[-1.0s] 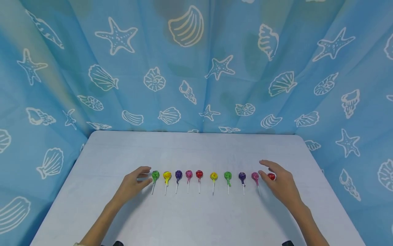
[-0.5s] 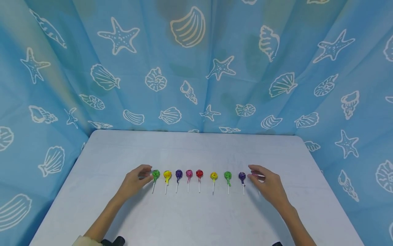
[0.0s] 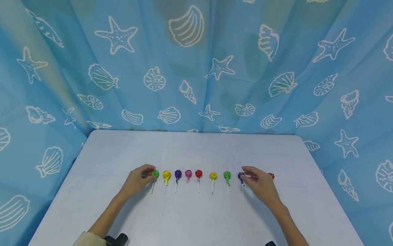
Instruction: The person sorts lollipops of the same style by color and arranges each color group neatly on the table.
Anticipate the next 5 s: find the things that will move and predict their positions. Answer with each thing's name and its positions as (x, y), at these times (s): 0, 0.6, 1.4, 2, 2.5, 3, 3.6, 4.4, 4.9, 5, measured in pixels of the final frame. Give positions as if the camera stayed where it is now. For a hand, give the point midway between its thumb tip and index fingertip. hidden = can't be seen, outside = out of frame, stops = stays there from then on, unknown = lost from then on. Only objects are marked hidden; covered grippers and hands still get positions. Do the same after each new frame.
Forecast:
green lollipop: (155, 178) (155, 178) (155, 177) (155, 176) (154, 170) (154, 162) (157, 152) (160, 148) stops
left hand: (160, 170) (161, 172) (161, 171) (160, 169) (159, 164) (158, 155) (161, 146) (164, 143) stops
right hand: (243, 172) (232, 171) (227, 173) stops

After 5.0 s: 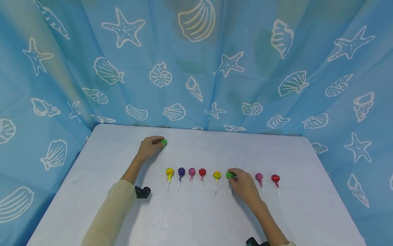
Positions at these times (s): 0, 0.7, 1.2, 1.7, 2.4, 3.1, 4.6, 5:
green lollipop: (229, 178) (230, 174) (220, 159) (204, 149) (179, 143) (177, 147) stops
right hand: (230, 173) (232, 169) (221, 154) (206, 145) (183, 138) stops

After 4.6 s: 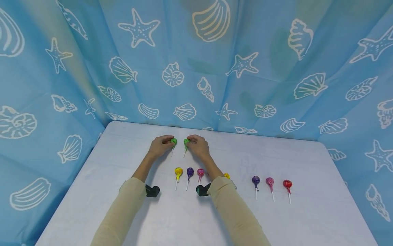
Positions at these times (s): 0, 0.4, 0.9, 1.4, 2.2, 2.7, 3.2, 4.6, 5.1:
yellow lollipop: (178, 176) (178, 176) (178, 176) (178, 176) (178, 176) (178, 176) (178, 176) (180, 159) (193, 151)
left hand: (178, 139) (178, 139) (177, 140) (172, 139) (172, 147) (177, 160) (181, 166) (186, 154) (196, 145)
right hand: (190, 140) (191, 140) (194, 140) (204, 140) (219, 148) (226, 163) (229, 174) stops

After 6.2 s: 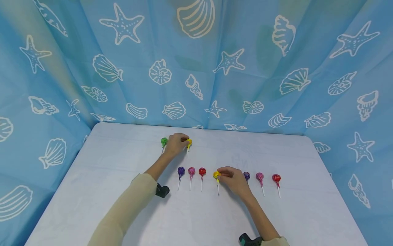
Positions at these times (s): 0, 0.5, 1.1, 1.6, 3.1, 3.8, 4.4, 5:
yellow lollipop: (217, 178) (217, 178) (216, 176) (215, 164) (198, 146) stops
right hand: (220, 172) (220, 172) (219, 170) (218, 158) (202, 140) stops

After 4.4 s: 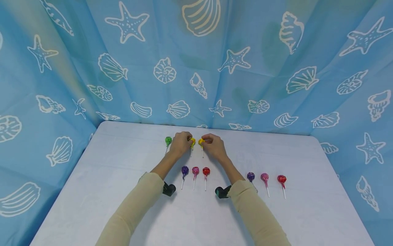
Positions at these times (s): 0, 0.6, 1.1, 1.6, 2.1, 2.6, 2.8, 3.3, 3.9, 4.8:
left hand: (196, 138) (194, 137) (192, 139) (194, 147) (193, 159) (191, 165) (191, 166) (191, 167) (191, 167) (190, 163)
right hand: (205, 140) (204, 139) (207, 139) (214, 143) (226, 153) (243, 166) (249, 168) (251, 173) stops

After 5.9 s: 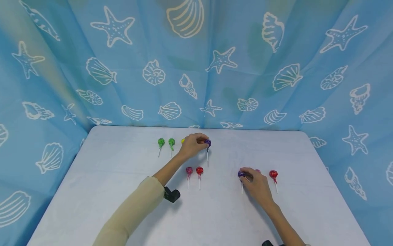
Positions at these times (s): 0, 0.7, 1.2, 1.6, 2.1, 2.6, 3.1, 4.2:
purple lollipop: (241, 177) (241, 178) (241, 177) (240, 177) (239, 176) (235, 160) (228, 149) (222, 146)
right hand: (242, 172) (242, 172) (242, 172) (242, 172) (240, 171) (236, 154) (230, 144) (225, 142)

